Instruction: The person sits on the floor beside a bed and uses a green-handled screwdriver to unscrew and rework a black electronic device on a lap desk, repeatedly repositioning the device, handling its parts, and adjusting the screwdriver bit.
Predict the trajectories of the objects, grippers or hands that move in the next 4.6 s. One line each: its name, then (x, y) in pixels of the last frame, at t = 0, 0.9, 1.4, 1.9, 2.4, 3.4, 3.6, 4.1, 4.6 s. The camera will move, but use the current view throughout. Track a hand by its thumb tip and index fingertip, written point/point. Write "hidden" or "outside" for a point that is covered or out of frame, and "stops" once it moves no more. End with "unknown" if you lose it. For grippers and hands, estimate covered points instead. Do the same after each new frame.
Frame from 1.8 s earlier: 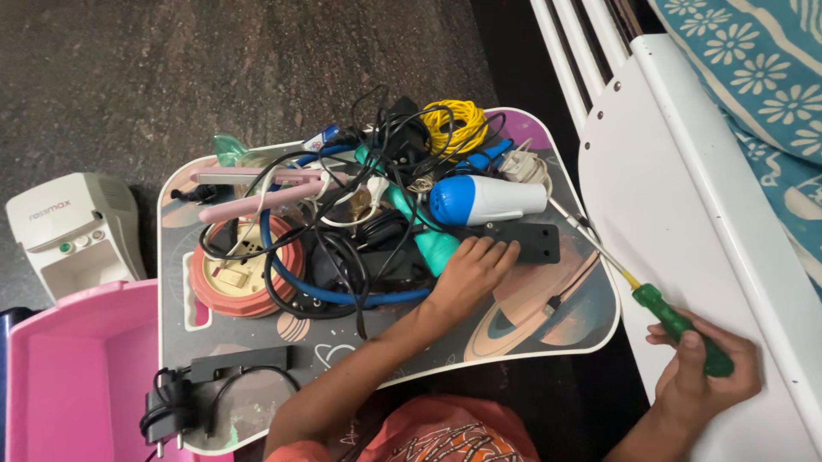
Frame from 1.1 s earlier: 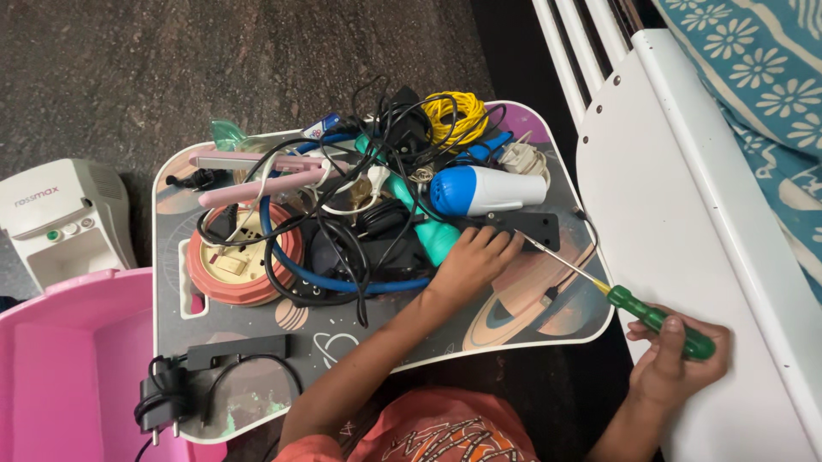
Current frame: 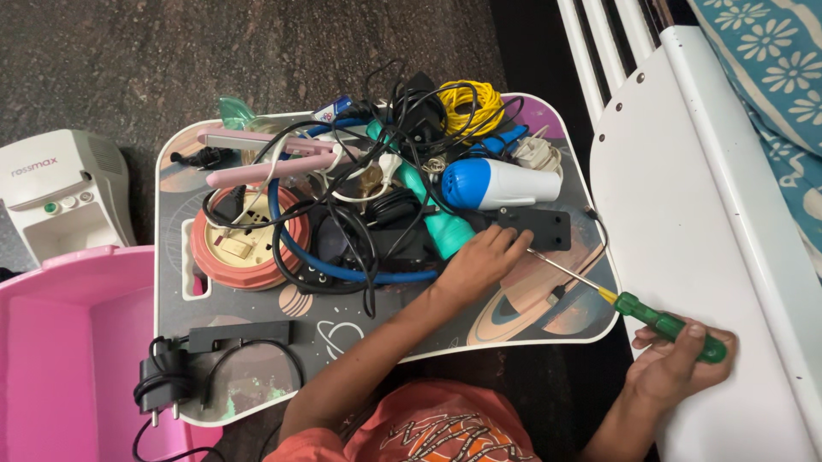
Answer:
green-handled screwdriver: (613, 298) (611, 298) (607, 298) (583, 269) (576, 261) (576, 170) (573, 176) (576, 193) (568, 188)
black and blue-grey power adapter: (534, 230) (536, 229) (537, 231) (539, 233) (538, 237) (521, 269) stops
left hand: (502, 261)/(526, 230) (497, 257)/(520, 220) (496, 264)/(523, 226) (502, 265)/(527, 231) (487, 270)/(516, 229) (578, 197)/(574, 143) (570, 199)/(582, 148) (576, 223)/(570, 177) (559, 209)/(594, 132)
right hand: (699, 322)/(691, 330) (694, 324)/(692, 332) (677, 327)/(686, 341) (624, 286)/(644, 292) (604, 262)/(638, 265) (578, 169)/(577, 124) (598, 182)/(597, 123) (598, 202)/(622, 150) (603, 206)/(601, 149)

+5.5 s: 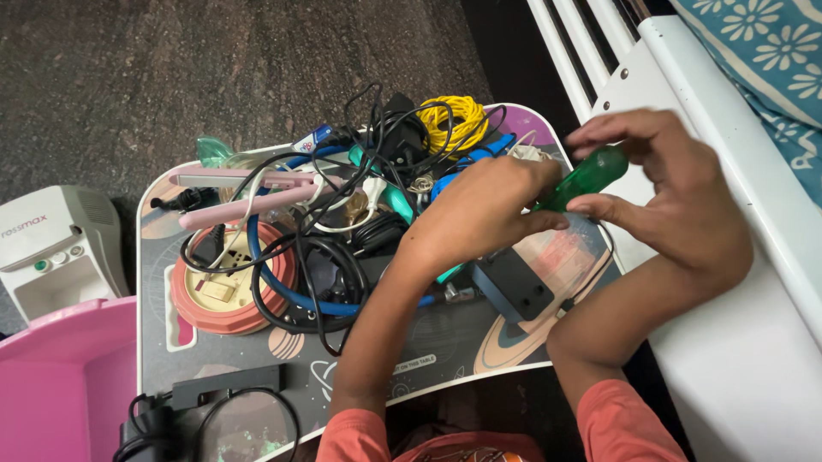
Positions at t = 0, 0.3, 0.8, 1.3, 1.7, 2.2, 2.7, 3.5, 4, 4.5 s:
green-handled screwdriver: (565, 193) (564, 204) (561, 221) (569, 200) (579, 230) (588, 136) (412, 90) (415, 82) (436, 58) (474, 108)
left hand: (563, 227)/(547, 194) (555, 238)/(549, 205) (554, 249)/(558, 212) (566, 240)/(582, 142) (569, 245)/(601, 116) (563, 190)/(602, 96) (416, 113)/(434, 37) (421, 98)/(438, 27) (409, 96)/(416, 16) (469, 128)/(469, 53)
right hand: (578, 216)/(597, 144) (596, 224)/(588, 164) (578, 246)/(600, 170) (564, 221)/(617, 142) (619, 226)/(617, 161) (571, 173)/(608, 139) (397, 290)/(369, 264) (411, 230)/(369, 201) (395, 281)/(359, 256) (495, 297)/(466, 272)

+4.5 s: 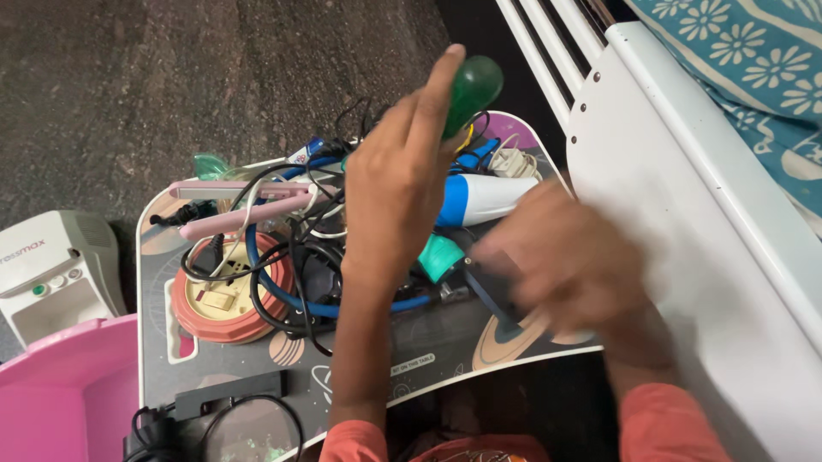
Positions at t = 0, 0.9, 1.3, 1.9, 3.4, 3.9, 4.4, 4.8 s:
green-handled screwdriver: (456, 113) (472, 183) (488, 182) (556, 195) (543, 191) (536, 201) stops
left hand: (453, 133)/(447, 62) (490, 202)/(468, 139) (503, 197)/(489, 131) (526, 230)/(538, 162) unknown
right hand: (488, 292)/(459, 269) (479, 170)/(477, 118) (500, 168)/(495, 123) (570, 305)/(545, 206) (554, 260)/(533, 196) (540, 199)/(573, 148) (543, 210)/(540, 159) (526, 223)/(546, 167)

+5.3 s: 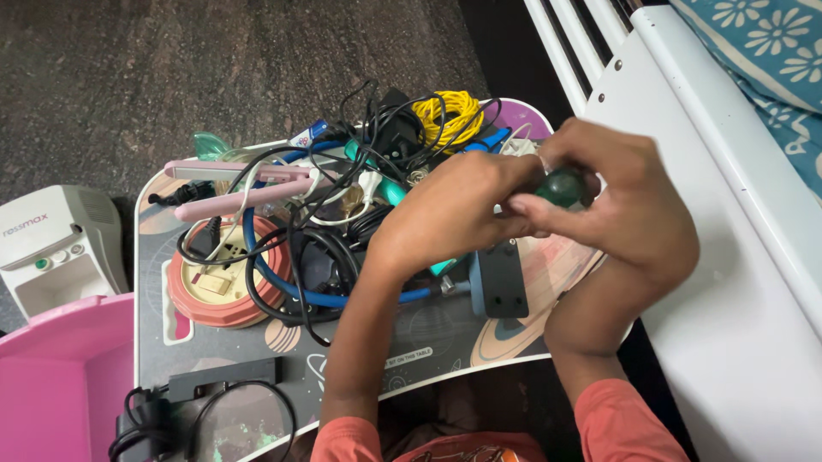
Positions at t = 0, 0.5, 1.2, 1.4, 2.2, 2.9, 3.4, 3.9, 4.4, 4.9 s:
green-handled screwdriver: (555, 191) (552, 200) (535, 216) (529, 221) (618, 175) (755, 145) (761, 228) (767, 303) (772, 367) (740, 325)
left hand: (540, 229)/(531, 189) (539, 232)/(524, 208) (551, 252)/(524, 214) (536, 256)/(524, 210) (537, 234)/(533, 194) (518, 164)/(509, 155) (585, 391)/(592, 351) outside (630, 420)/(660, 394) (648, 337)/(728, 356)
right hand: (522, 209)/(556, 167) (535, 222)/(549, 187) (573, 240)/(550, 190) (573, 238)/(550, 191) (714, 163)/(748, 136) unknown

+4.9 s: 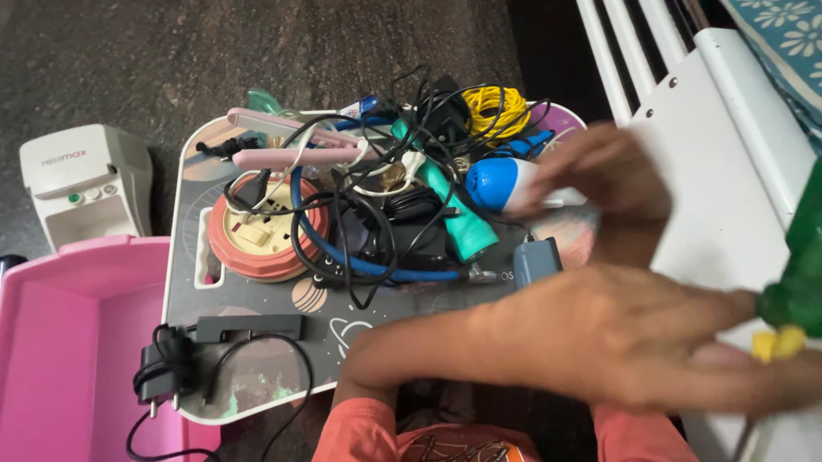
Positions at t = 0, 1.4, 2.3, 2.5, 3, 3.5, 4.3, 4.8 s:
green-handled screwdriver: (778, 339) (741, 349) (610, 246) (569, 178) (569, 140) (568, 95) (584, 136) (579, 135)
left hand: (679, 343)/(764, 366) (744, 386)/(809, 364) (606, 248)/(632, 251) (611, 202)/(629, 207) (585, 161)/(600, 147) (568, 97)/(557, 95) (583, 146)/(578, 133) (574, 162)/(569, 138)
right hand: (623, 185)/(590, 173) (608, 261)/(581, 294) (816, 279)/outside (753, 279)/outside (558, 193)/(568, 126) (556, 134)/(581, 85) (577, 183)/(595, 128) (576, 183)/(592, 124)

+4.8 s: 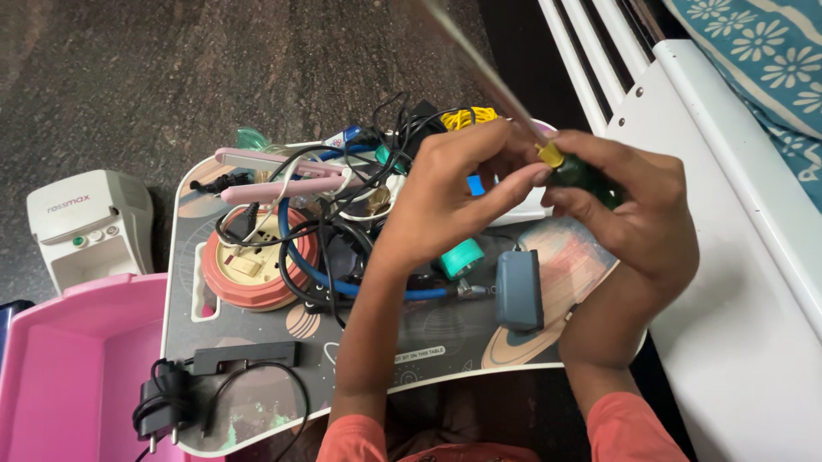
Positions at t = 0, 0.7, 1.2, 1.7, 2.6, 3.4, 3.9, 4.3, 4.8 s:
green-handled screwdriver: (546, 150) (545, 147) (542, 143) (521, 139) (456, 69) (461, 80) (478, 93) (563, 123) (554, 142)
left hand: (542, 176)/(536, 154) (545, 165)/(536, 149) (541, 162)/(532, 146) (530, 124)/(517, 126) (456, 87)/(438, 96) (452, 91)/(442, 101) (483, 110)/(462, 122) (562, 155)/(549, 139) (538, 164)/(531, 149)
right hand: (551, 195)/(559, 139) (545, 193)/(560, 137) (545, 191)/(557, 137) (521, 178)/(533, 116) (378, 246)/(383, 221) (403, 275)/(418, 273) (556, 148)/(582, 127) (580, 109)/(619, 73) (591, 96)/(578, 90)

